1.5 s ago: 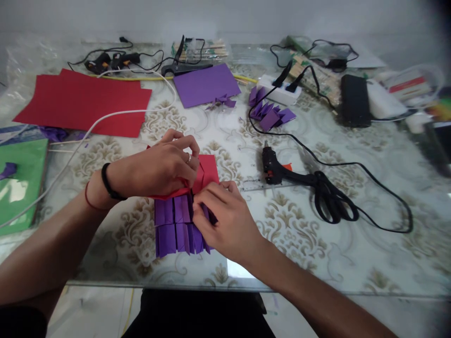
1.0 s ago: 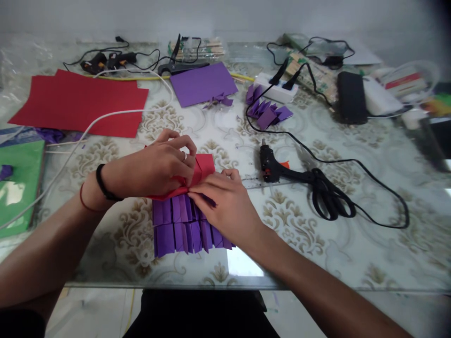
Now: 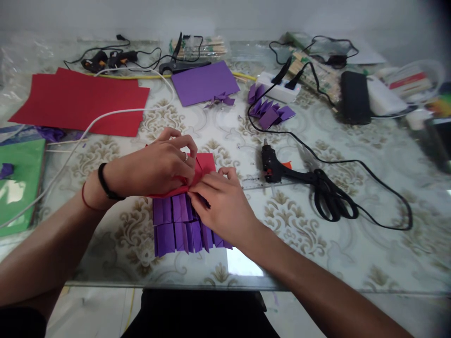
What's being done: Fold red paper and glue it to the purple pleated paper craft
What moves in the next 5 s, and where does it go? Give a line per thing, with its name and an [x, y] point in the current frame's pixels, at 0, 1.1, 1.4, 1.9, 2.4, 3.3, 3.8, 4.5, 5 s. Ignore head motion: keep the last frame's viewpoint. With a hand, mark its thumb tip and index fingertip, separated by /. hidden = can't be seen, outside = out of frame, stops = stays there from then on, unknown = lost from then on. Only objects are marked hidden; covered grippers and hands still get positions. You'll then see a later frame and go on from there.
left hand: [188, 175]/[181, 188] [154, 194]/[153, 186] [158, 188]/[156, 193] [166, 183]/[169, 175] [163, 179]/[166, 181] [160, 177]/[165, 163] [163, 179]/[171, 163] [174, 181]/[179, 165] [179, 176]/[179, 156]
right hand: [190, 189]/[189, 198] [187, 166]/[188, 163] [187, 175]/[177, 161] [183, 183]/[174, 174] [181, 177]/[174, 172] [180, 175]/[176, 166] [184, 177]/[177, 164] [182, 182]/[174, 168] [205, 176]/[194, 164]

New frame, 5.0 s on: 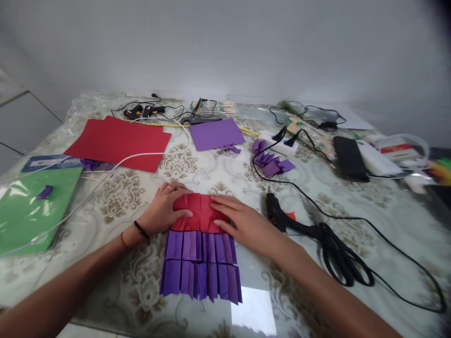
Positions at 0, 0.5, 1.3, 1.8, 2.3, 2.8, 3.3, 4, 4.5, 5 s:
red and purple pleated paper craft: [200, 236] [193, 245] [179, 241] [178, 235] [179, 234] stops
left hand: [190, 211]/[192, 193] [212, 263]/[200, 216] [196, 262]/[198, 220] [174, 227]/[184, 203] [178, 244]/[187, 212] [192, 245]/[196, 220] [196, 236]/[200, 219] [195, 238]/[206, 219] [193, 241]/[205, 222] [193, 241]/[203, 224]
right hand: [215, 217]/[205, 204] [216, 229]/[214, 214] [215, 232]/[208, 227] [198, 249]/[194, 217] [197, 247]/[194, 216] [212, 228]/[204, 215] [216, 229]/[204, 218] [220, 231]/[206, 217] [222, 237]/[212, 218] [230, 231]/[213, 218]

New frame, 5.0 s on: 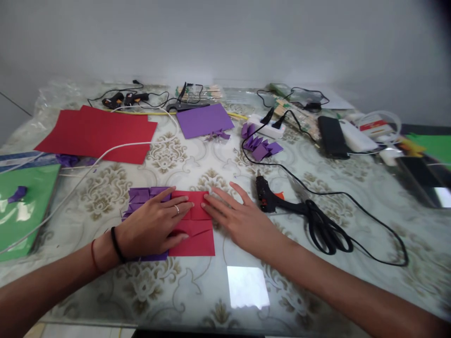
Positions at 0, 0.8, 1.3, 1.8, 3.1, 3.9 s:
red and purple pleated paper craft: [171, 223] [168, 223] [169, 224] [169, 224] [160, 241] [160, 242]
left hand: [185, 230]/[194, 212] [188, 229]/[192, 213] [188, 229]/[192, 211] [189, 229]/[193, 210] [177, 221]/[177, 228] [173, 218]/[183, 208]
right hand: [222, 217]/[204, 206] [218, 215]/[207, 210] [204, 203]/[198, 205] [201, 203]/[199, 206] [194, 227]/[187, 221] [209, 240]/[187, 229]

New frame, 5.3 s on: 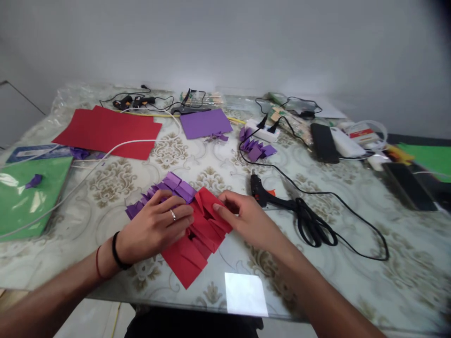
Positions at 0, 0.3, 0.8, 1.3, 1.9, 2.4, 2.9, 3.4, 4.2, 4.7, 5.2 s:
red and purple pleated paper craft: [180, 223] [190, 223] [190, 215] [188, 217] [186, 216] [185, 216] [191, 222] [188, 224] [188, 224] [190, 222] [188, 226]
left hand: [186, 219]/[193, 223] [188, 219]/[198, 227] [189, 211]/[198, 215] [203, 211]/[209, 213] [202, 236]/[203, 231] [193, 254]/[199, 246] [187, 257]/[208, 246] [178, 272]/[191, 273] [189, 272]/[200, 253] [193, 269]/[203, 244] [187, 228]/[201, 206]
right hand: [213, 203]/[220, 214] [228, 199]/[235, 210] [228, 198]/[231, 205] [222, 210]/[214, 198] [213, 220]/[209, 219] [220, 231]/[217, 233] [237, 227]/[237, 231] [215, 239]/[209, 216] [220, 241]/[211, 218] [201, 270]/[196, 236] [200, 247]/[196, 221]

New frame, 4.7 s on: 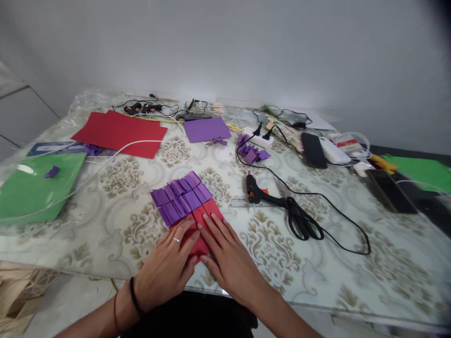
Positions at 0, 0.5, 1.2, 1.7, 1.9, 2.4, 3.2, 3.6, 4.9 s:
red and purple pleated paper craft: [191, 213] [189, 216] [189, 215] [187, 206] [187, 206] [185, 204] stops
left hand: [193, 254]/[203, 232] [189, 217]/[202, 198] [190, 211]/[196, 209] [185, 202]/[189, 205] [184, 200]/[189, 201] [187, 199]/[192, 198] [188, 195]/[189, 195] stops
right hand: [200, 256]/[196, 226] [200, 234]/[196, 213] [200, 236]/[194, 214] [197, 229]/[193, 210] [196, 224]/[191, 210] [195, 223]/[193, 205] [195, 196]/[195, 195] [196, 195]/[195, 196] [195, 195]/[194, 199]

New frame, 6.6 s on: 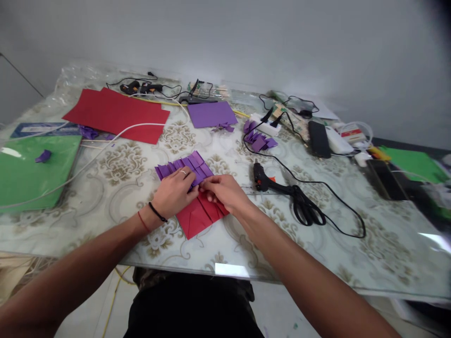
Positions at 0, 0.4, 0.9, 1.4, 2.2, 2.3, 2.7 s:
right hand: [197, 182]/[200, 188] [198, 185]/[201, 188] [198, 180]/[200, 186] [200, 184]/[203, 186] [217, 176]/[221, 181] [230, 170]/[234, 178] [221, 183]/[219, 180]

